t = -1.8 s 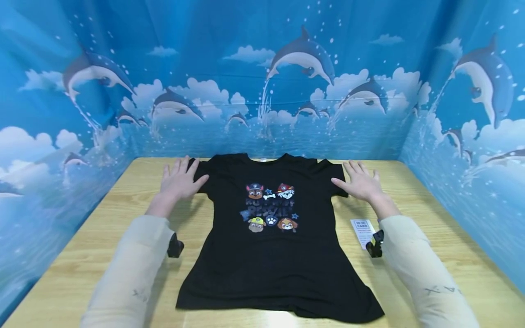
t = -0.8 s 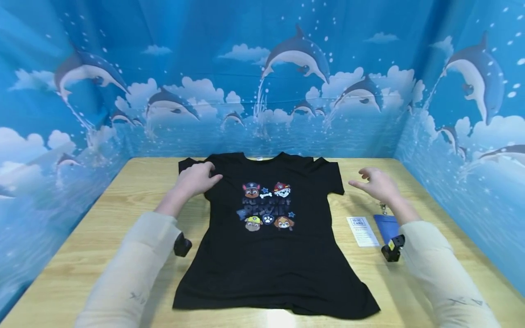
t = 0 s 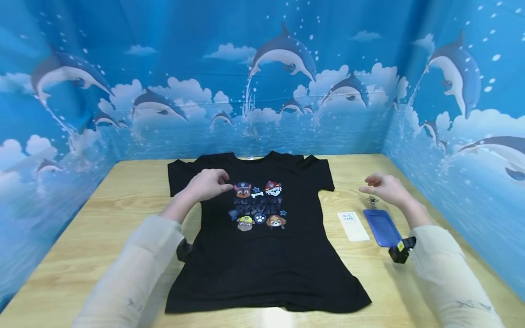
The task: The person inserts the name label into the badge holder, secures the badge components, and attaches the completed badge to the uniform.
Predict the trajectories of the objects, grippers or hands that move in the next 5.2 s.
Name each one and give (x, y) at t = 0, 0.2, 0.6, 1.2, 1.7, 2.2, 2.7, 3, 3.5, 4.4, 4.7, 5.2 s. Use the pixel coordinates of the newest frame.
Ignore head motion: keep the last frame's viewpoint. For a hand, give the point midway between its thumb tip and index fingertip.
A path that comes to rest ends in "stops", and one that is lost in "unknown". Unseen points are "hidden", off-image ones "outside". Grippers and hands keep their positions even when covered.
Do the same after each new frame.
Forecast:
blue badge holder with metal clip: (382, 228) (382, 228) (382, 228) (382, 228) (383, 229) (384, 228) (385, 229) (385, 232) (387, 229) (389, 228) (389, 225) (387, 218)
left hand: (229, 183) (233, 186) (238, 189) (247, 192) (259, 194) (276, 200) (284, 205) (288, 206) (300, 205) (317, 205) (322, 205) (332, 203)
right hand: (363, 184) (368, 189) (378, 200) (382, 210) (381, 214) (381, 216) (381, 219) (381, 219) (382, 217) (382, 215) (383, 213) (383, 207)

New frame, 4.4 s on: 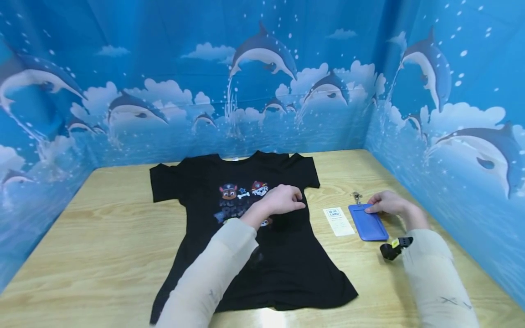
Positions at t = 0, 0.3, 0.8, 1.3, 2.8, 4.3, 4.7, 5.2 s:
blue badge holder with metal clip: (368, 222) (368, 221) (365, 217) (356, 212) (328, 198) (295, 194) (287, 190) (276, 187)
left hand: (302, 203) (308, 203) (317, 200) (324, 199) (316, 187) (285, 182) (277, 179) (267, 176)
right hand: (366, 209) (367, 207) (367, 201) (358, 195) (331, 182) (299, 177) (290, 173) (281, 172)

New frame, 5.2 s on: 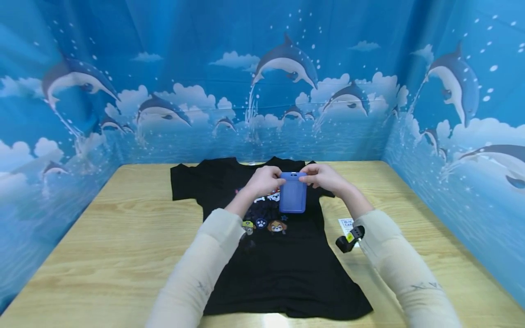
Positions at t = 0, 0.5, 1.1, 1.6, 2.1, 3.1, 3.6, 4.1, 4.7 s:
blue badge holder with metal clip: (293, 192) (283, 190) (269, 188) (259, 190) (253, 190) stops
left hand: (284, 181) (275, 179) (259, 178) (251, 178) (249, 175) (249, 173) (250, 172) stops
right hand: (298, 177) (288, 175) (275, 173) (264, 174) (257, 174) (254, 175) (255, 175) (257, 169) (257, 171)

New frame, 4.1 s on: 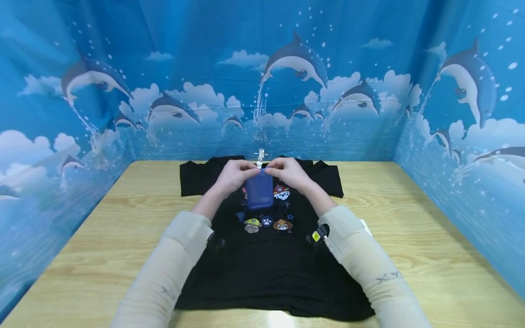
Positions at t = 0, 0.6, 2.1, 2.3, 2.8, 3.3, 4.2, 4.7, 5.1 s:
blue badge holder with metal clip: (259, 189) (256, 188) (264, 187) (261, 185) (259, 179) (258, 186) (260, 195) stops
left hand: (259, 170) (258, 169) (262, 170) (260, 170) (252, 166) (256, 170) (261, 177) (263, 179) (263, 181)

